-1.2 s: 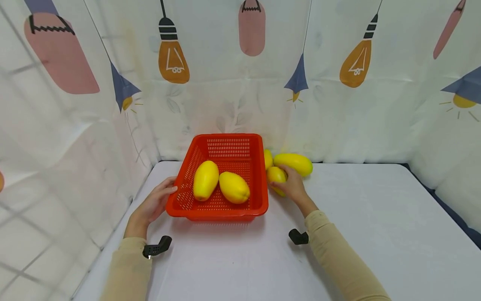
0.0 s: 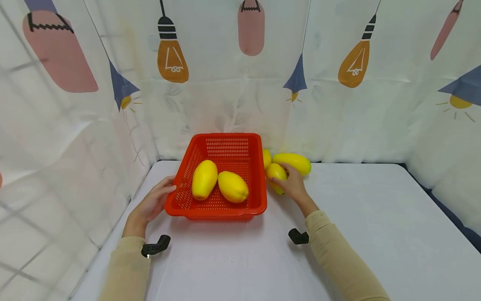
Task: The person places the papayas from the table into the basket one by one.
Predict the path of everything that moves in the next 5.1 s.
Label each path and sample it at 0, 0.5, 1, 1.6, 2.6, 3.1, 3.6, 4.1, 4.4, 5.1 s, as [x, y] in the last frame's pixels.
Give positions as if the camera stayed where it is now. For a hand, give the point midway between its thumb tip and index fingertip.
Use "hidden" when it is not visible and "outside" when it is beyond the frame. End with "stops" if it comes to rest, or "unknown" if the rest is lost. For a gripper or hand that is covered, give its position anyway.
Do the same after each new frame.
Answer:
yellow papaya: [277, 178] [277, 176] [277, 174] [278, 170] [276, 164] [272, 165] [265, 166] [262, 167] [259, 166] [244, 177]
right hand: [268, 172] [269, 169] [270, 166] [272, 161] [269, 156] [265, 157] [258, 158] [253, 159] [251, 160] [250, 160]

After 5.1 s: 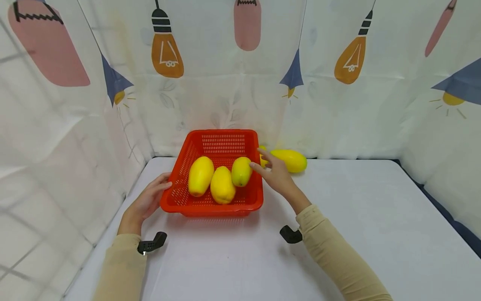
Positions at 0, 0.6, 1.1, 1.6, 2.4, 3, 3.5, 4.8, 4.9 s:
right hand: [246, 157] [260, 158] [268, 158] [275, 158] [284, 155] [286, 156] [288, 157] [287, 163] [287, 163]

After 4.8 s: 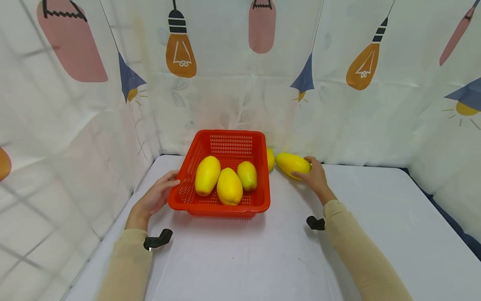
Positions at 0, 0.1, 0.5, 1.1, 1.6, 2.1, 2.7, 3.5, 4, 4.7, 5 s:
long yellow papaya: [294, 166] [294, 166] [295, 167] [294, 165] [294, 162] [293, 158] [293, 155] [288, 148] [282, 146] [275, 147] [273, 148]
right hand: [294, 166] [294, 166] [294, 166] [294, 165] [294, 161] [295, 158] [293, 155] [289, 148] [283, 146] [276, 145] [274, 145]

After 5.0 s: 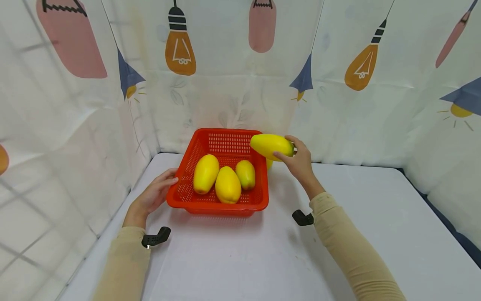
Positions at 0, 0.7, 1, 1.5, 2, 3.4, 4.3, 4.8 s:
long yellow papaya: [272, 147] [267, 145] [265, 144] [236, 157] stops
right hand: [273, 144] [271, 142] [271, 141] [268, 140] [270, 145] [268, 153] [264, 158] [264, 159]

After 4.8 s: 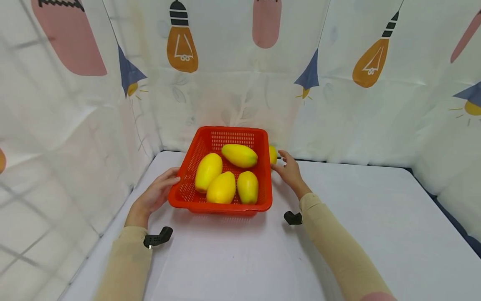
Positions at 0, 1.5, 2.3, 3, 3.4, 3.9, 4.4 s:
yellow papaya: [272, 156] [272, 155] [273, 156] [274, 156] [277, 154] [281, 154] [281, 152]
right hand: [268, 158] [265, 156] [264, 155] [266, 155] [270, 153] [275, 152] [276, 149]

